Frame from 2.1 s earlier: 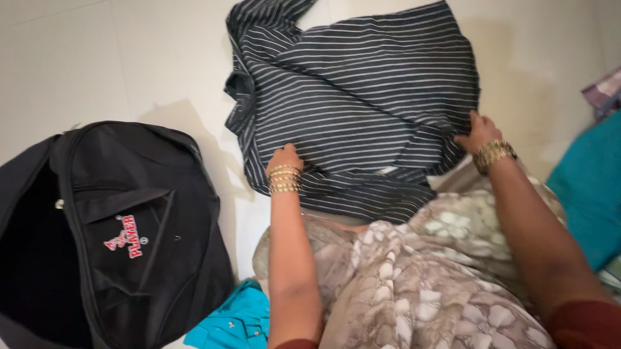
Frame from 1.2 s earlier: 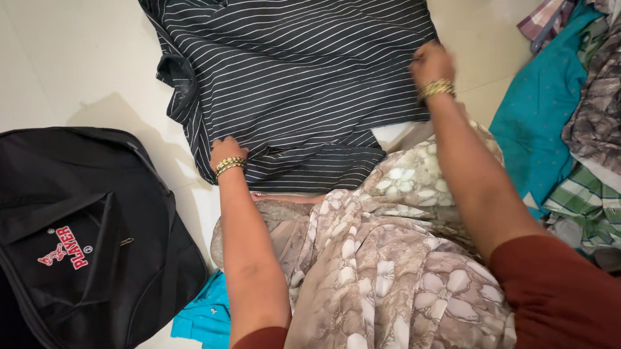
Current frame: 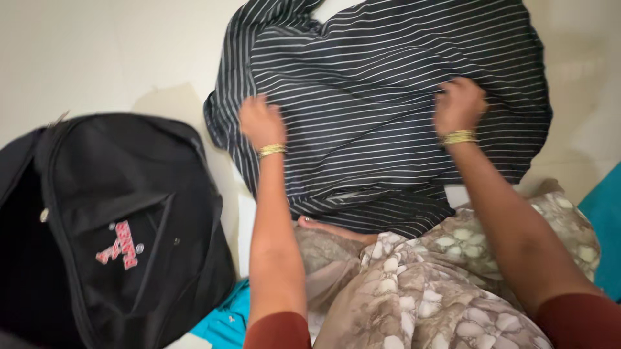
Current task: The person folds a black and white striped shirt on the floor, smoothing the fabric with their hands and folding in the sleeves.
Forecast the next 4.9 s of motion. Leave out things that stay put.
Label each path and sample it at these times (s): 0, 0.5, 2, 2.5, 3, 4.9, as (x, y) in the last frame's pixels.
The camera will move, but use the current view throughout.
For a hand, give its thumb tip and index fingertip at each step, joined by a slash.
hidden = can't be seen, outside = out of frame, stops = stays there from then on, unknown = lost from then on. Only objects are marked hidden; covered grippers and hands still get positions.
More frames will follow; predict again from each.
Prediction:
black and white striped shirt: (378, 107) (386, 88) (382, 37) (382, 50) (372, 51) (370, 67)
left hand: (277, 109)/(260, 96) (306, 73)/(287, 68) outside outside (256, 19)/outside (303, 132)/(295, 127)
right hand: (441, 98)/(444, 90) (472, 60)/(497, 46) unknown

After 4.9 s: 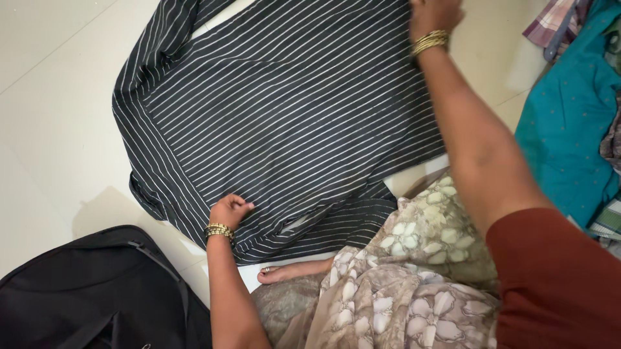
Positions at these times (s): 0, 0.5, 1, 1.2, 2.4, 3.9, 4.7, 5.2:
black and white striped shirt: (286, 121) (288, 135) (290, 164) (297, 167) (295, 168) (299, 160) (300, 146) (299, 144)
left hand: (252, 207)/(242, 205) (255, 219)/(237, 214) (274, 227)/(269, 221) (261, 243)/(252, 237) (216, 274)/(213, 267) (312, 207)/(310, 208) (292, 188)/(285, 180) (261, 192)/(233, 195)
right hand: outside/(413, 3) (377, 114)/(379, 81) (362, 161)/(362, 152) (397, 146)/(402, 132) (387, 176)/(388, 149) (357, 173)/(358, 170) (341, 154)/(338, 149) (367, 120)/(377, 93)

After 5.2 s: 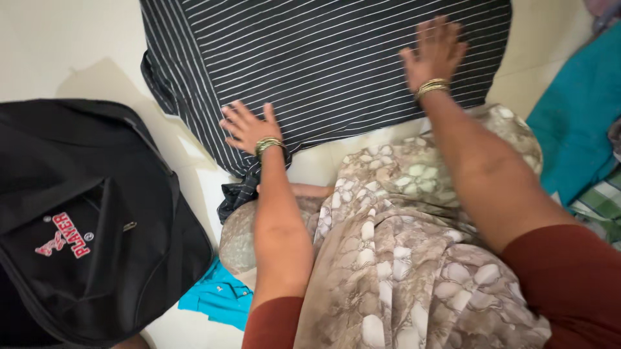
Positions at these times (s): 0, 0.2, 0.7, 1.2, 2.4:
black and white striped shirt: (325, 58) (334, 57) (329, 55) (343, 57) (335, 57)
left hand: (270, 103)/(237, 99) (245, 100)/(209, 105) (275, 72)/(246, 52) (159, 83)/(152, 87) (161, 70)/(150, 72)
right hand: (405, 51)/(427, 21) (448, 20)/(486, 6) (342, 56)/(342, 20) (409, 18)/outside (412, 13)/outside

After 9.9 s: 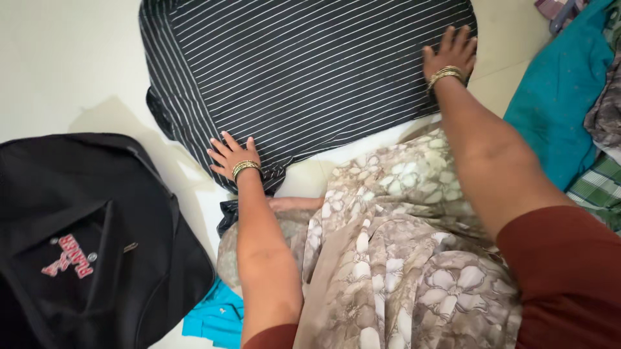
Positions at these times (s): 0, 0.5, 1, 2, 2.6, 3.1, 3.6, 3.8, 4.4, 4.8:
black and white striped shirt: (306, 68) (304, 75) (304, 70) (309, 78) (307, 89) (311, 108) (316, 110) (316, 109) (320, 107) (297, 101)
left hand: (250, 136)/(222, 130) (296, 156)/(290, 149) (275, 195)/(242, 175) (255, 180)/(256, 180) (214, 163)/(218, 160) (194, 133)/(189, 119) (238, 177)/(186, 156) (196, 166)/(184, 161) (168, 139)/(165, 134) (202, 170)/(189, 163)
right hand: (424, 48)/(448, 24) (372, 118)/(374, 110) (421, 102)/(430, 98) (435, 95)/(445, 93) (453, 59)/(454, 58) (466, 43)/(462, 52) (463, 33)/(457, 39) (463, 38)/(462, 41) (460, 31)/(460, 32) (467, 48)/(475, 33)

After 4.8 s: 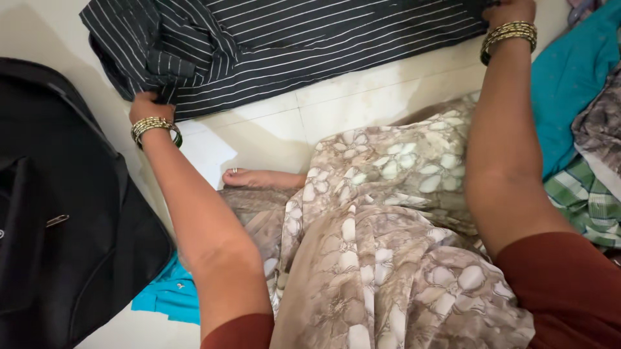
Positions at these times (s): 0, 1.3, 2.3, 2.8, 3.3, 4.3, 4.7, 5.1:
black and white striped shirt: (296, 41) (300, 53) (299, 59) (305, 60) (308, 59) (313, 60) (313, 59) (307, 59)
left hand: (172, 109)/(155, 97) (191, 54)/(158, 61) (206, 48)/(213, 38) unknown
right hand: (486, 14)/outside (455, 16)/(466, 2) (466, 3)/(464, 3) (471, 4)/(468, 7) (450, 4)/outside (357, 103)/(358, 70) (356, 103)/(358, 68) (356, 97)/(356, 66)

